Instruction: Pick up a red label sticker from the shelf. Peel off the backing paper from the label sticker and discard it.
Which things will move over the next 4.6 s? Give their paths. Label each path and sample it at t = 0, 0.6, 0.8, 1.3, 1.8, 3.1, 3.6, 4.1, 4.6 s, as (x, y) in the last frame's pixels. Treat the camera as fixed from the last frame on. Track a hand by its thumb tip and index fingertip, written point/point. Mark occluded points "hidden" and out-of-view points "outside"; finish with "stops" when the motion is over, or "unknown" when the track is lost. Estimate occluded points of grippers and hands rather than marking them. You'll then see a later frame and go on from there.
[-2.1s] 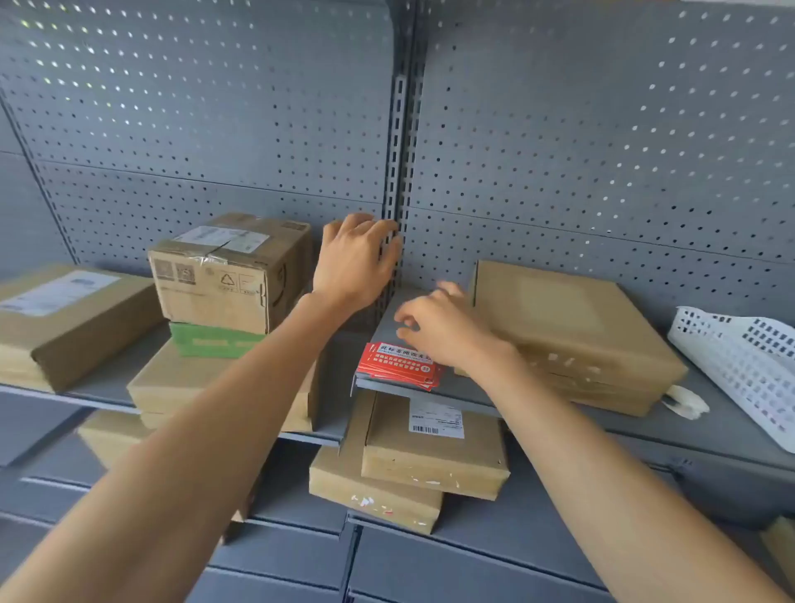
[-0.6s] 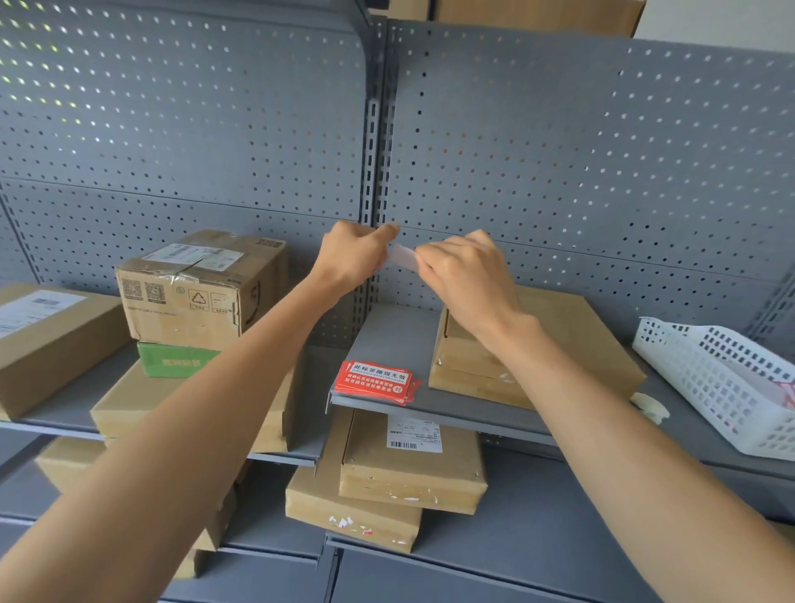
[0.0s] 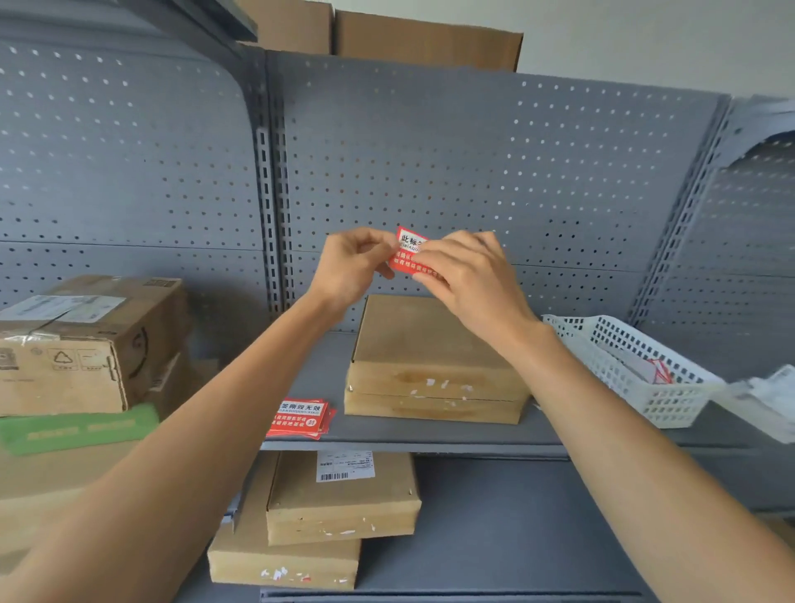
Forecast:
red and white label sticker: (414, 252) (464, 240) (462, 241) (462, 243) (479, 233) (485, 281) (484, 255) (454, 238) (507, 251)
red-edged white backing paper: hidden hidden hidden hidden hidden hidden (500, 257) (530, 253) (607, 280)
left hand: (393, 244)/(397, 254) (426, 240)/(432, 246) (423, 240)/(429, 247) (424, 240)/(431, 249) (483, 247)/(484, 243) (489, 257)/(499, 264) (457, 250)/(466, 265) (411, 247)/(420, 257) (477, 252)/(487, 263)
right hand: (422, 273)/(426, 257) (511, 265)/(500, 270) (506, 268)/(497, 269) (501, 270)/(492, 275) (504, 260)/(495, 263) (501, 269)/(494, 273) (526, 281)/(519, 283) (576, 281)/(568, 275) (638, 301)/(625, 299)

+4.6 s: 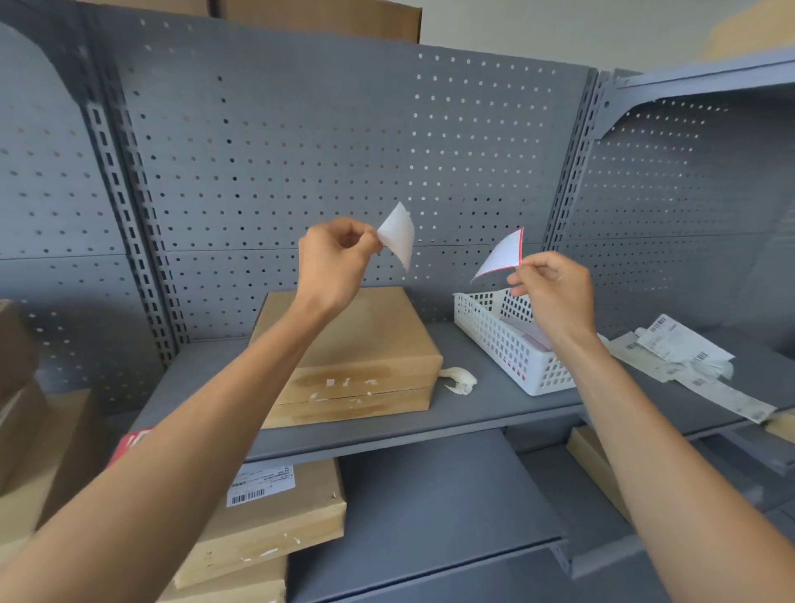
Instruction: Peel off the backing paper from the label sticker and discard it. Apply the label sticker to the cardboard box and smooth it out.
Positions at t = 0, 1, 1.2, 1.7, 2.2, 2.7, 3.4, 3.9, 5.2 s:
red and white label sticker: (397, 234) (467, 254) (457, 254) (410, 256) (380, 216) (365, 223) (342, 337) (344, 394) (344, 398)
red-edged white backing paper: (502, 255) (538, 331) stops
left hand: (366, 238)/(378, 248) (437, 257)/(451, 267) (430, 253)/(441, 265) (421, 241)/(417, 260) (349, 217)/(343, 233) (320, 230)/(326, 242) (303, 336)/(302, 338) (305, 392)/(300, 397) (308, 395)/(300, 399)
right hand: (527, 274)/(516, 272) (572, 322)/(569, 323) (554, 294)/(539, 298) (427, 222)/(428, 244) (421, 200)/(412, 210) (409, 212)/(402, 220) (382, 331)/(386, 342) (381, 392)/(387, 401) (378, 394)/(383, 409)

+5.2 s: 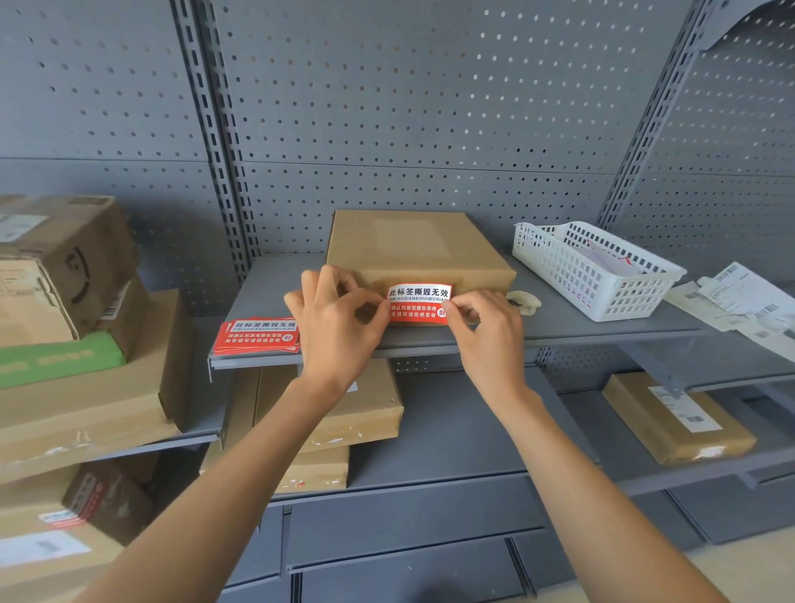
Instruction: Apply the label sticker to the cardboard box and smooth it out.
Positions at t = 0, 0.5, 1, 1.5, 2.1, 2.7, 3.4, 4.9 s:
red and white label sticker: (419, 303) (419, 302) (421, 303) (427, 262) (435, 228) (433, 228) (425, 223) (419, 233)
flat brown cardboard box: (416, 262) (416, 262) (419, 260) (427, 251) (436, 225) (434, 226) (425, 222) (419, 232)
left hand: (386, 297)/(378, 302) (386, 297)/(371, 305) (395, 284)/(384, 264) (396, 218)/(395, 216) (417, 188)/(406, 188) (386, 187)/(392, 183) (400, 203)/(394, 175) (406, 253)/(390, 183)
right hand: (450, 303)/(454, 317) (449, 299)/(462, 317) (445, 282)/(463, 259) (459, 218)/(463, 220) (445, 191)/(467, 196) (484, 198)/(467, 185) (453, 201)/(458, 180) (429, 250)/(443, 185)

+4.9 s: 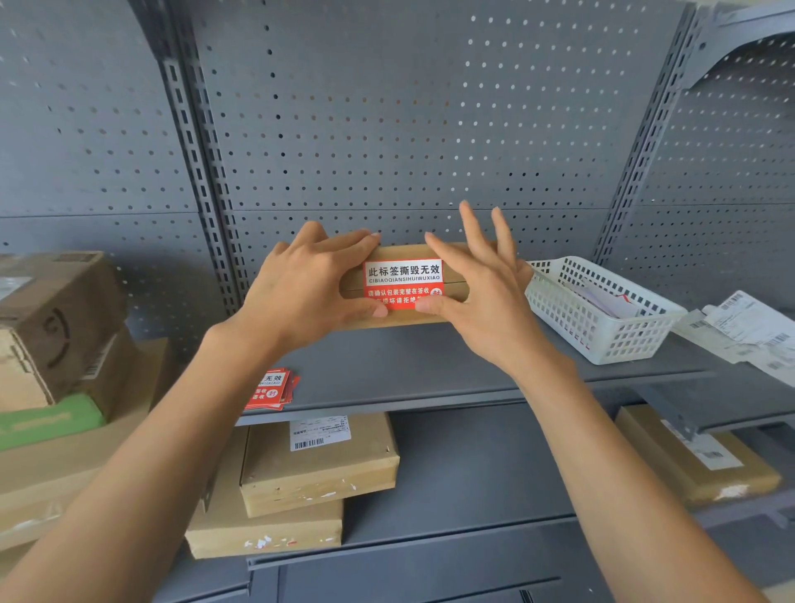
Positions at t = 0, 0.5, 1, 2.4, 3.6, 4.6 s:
red and white label sticker: (404, 285) (402, 288) (406, 294) (390, 292) (392, 327) (397, 356)
flat brown cardboard box: (404, 285) (402, 287) (406, 293) (390, 291) (384, 303) (387, 313)
left hand: (390, 308)/(374, 235) (371, 297)/(372, 230) (371, 310)/(372, 235) (374, 293)/(361, 237) (349, 347)/(357, 282) (362, 340)/(364, 316)
right hand: (415, 301)/(428, 235) (435, 297)/(426, 245) (441, 308)/(435, 245) (407, 297)/(419, 246) (443, 338)/(429, 282) (445, 339)/(435, 315)

